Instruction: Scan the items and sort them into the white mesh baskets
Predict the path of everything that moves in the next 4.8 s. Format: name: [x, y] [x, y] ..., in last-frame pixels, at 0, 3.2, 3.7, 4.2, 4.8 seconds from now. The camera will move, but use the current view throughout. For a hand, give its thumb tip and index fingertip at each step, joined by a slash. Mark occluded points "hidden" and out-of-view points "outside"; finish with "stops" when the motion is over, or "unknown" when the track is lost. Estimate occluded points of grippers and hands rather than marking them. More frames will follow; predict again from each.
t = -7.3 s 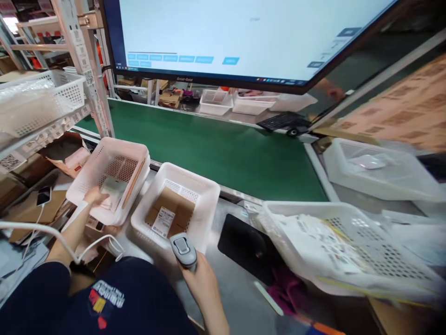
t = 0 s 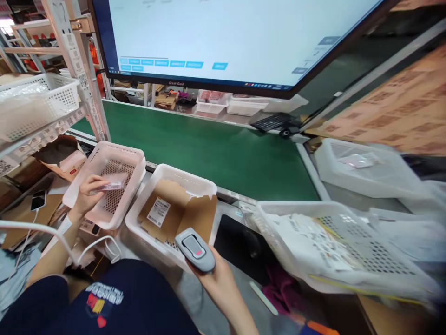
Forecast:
grey handheld barcode scanner: [195, 250] hidden hidden [194, 234] [219, 270]
brown cardboard sheet: hidden [111, 170] [165, 208] stops
white barcode slip: hidden hidden hidden [130, 176] [155, 219]
left hand: [106, 188]/[109, 185] [99, 167]/[93, 170] [109, 183]/[101, 190] [123, 177]/[121, 178] [119, 182]/[113, 177]

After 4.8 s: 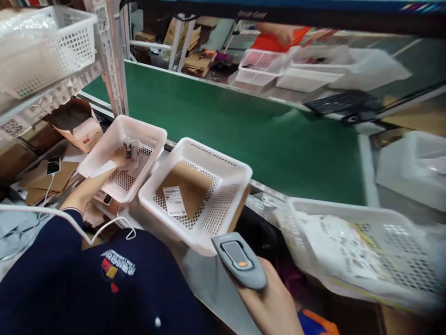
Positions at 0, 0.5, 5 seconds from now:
grey handheld barcode scanner: [239, 260] [226, 241] [195, 209]
clear packet with dark parts: [130, 154] [135, 141] hidden
left hand: [134, 157]/[128, 151] [139, 144]/[132, 144] [177, 162]/[181, 149]
right hand: [235, 269]/[234, 257] [226, 254]/[225, 241] [217, 231]/[206, 201]

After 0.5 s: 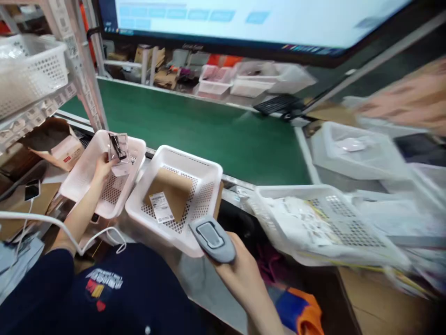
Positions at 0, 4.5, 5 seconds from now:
grey handheld barcode scanner: [213, 239] [181, 212] [218, 239]
white barcode slip: hidden [171, 177] [165, 197]
left hand: [124, 154]/[117, 154] [160, 168]/[163, 155] [129, 170]/[124, 168]
right hand: [214, 251]/[212, 239] [203, 230]/[190, 203] [234, 258]/[220, 231]

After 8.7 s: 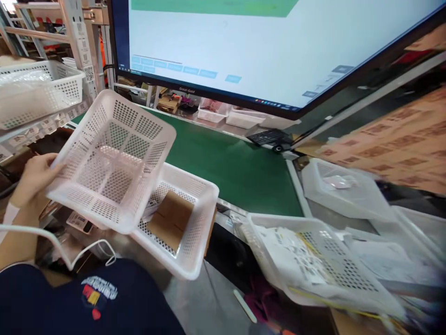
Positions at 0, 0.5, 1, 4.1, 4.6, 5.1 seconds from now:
grey handheld barcode scanner: hidden hidden [276, 279] [191, 282] [189, 286] [187, 291]
white mesh basket: [113, 160] [174, 212] stops
left hand: [66, 163]/[64, 161] [114, 172]/[114, 170] [112, 164]/[113, 165] [157, 196]/[157, 189] [159, 199]/[156, 196] [159, 201]/[153, 200]

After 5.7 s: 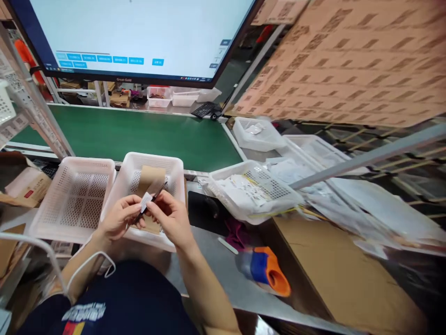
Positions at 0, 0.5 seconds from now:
black pen with white label: [148, 202] [154, 213]
left hand: [145, 205]/[144, 209] [154, 215]/[142, 221]
right hand: [139, 204]/[147, 206] [149, 212]/[161, 216]

